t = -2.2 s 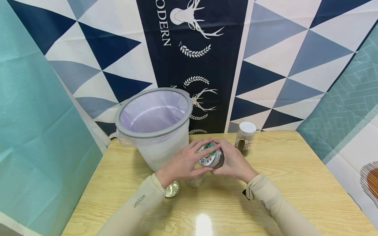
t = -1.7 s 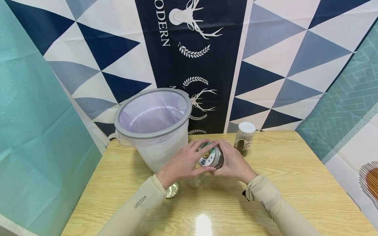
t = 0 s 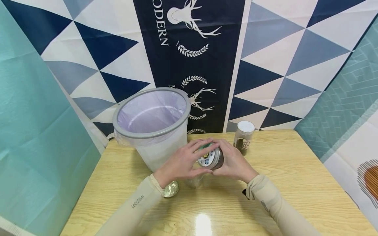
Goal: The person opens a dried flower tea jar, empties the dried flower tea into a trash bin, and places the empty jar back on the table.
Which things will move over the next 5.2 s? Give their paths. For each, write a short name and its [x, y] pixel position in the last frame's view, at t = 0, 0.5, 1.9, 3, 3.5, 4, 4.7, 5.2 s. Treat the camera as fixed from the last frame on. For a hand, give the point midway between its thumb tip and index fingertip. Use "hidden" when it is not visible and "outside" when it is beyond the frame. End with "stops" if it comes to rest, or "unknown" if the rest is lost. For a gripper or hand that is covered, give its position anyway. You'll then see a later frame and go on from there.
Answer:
jar lid with green label and white lining: [207, 155] [207, 155] [207, 155] [206, 154] [207, 156] [204, 154] [202, 155] [197, 158]
left hand: [221, 158] [221, 156] [220, 156] [220, 154] [222, 157] [218, 151] [216, 152] [208, 157]

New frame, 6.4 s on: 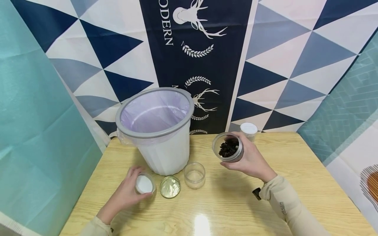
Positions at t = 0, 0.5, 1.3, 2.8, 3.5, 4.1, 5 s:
clear plastic tea jar: [229, 147] [231, 147] [230, 140] [169, 94] [170, 97] [170, 99] [168, 101]
left hand: [156, 181] [156, 183] [135, 163] [129, 114] stops
right hand: [231, 149] [232, 148] [231, 141] [174, 97] [176, 99] [175, 100] [173, 100]

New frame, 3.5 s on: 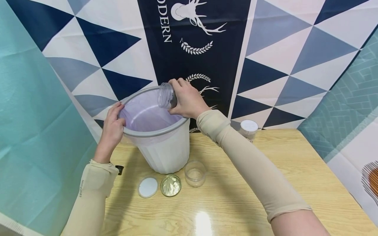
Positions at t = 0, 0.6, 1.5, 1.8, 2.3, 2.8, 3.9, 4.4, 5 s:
clear plastic tea jar: [169, 96] [169, 97] [167, 99] [166, 100] [165, 99] [165, 99] [169, 85] [167, 84] [165, 83]
right hand: [175, 98] [175, 99] [172, 98] [171, 97] [170, 93] [169, 92] [175, 81] [173, 75] [171, 71]

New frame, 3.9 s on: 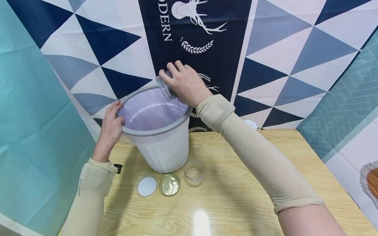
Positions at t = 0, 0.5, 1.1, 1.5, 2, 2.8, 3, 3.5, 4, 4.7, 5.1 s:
clear plastic tea jar: [169, 85] [167, 83] [165, 82] [165, 81] [164, 80] [163, 77] [162, 77] [163, 76] [163, 75] [161, 73] [160, 72]
right hand: [176, 80] [174, 74] [172, 70] [171, 69] [170, 70] [167, 69] [167, 69] [167, 68] [167, 69] [164, 68] [162, 71]

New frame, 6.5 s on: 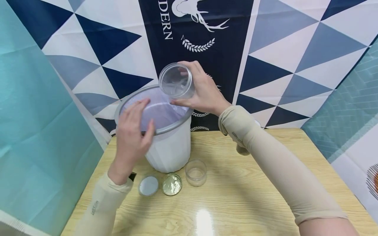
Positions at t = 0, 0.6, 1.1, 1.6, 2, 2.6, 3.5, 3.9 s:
clear plastic tea jar: [177, 82] [213, 113] [221, 143] [216, 152] [215, 157] stops
left hand: [156, 109] [206, 135] [215, 156] [215, 158] [214, 160] [213, 155] [255, 137] [259, 140]
right hand: [180, 84] [217, 114] [225, 142] [222, 150] [220, 156] [223, 147] [260, 128] [255, 134]

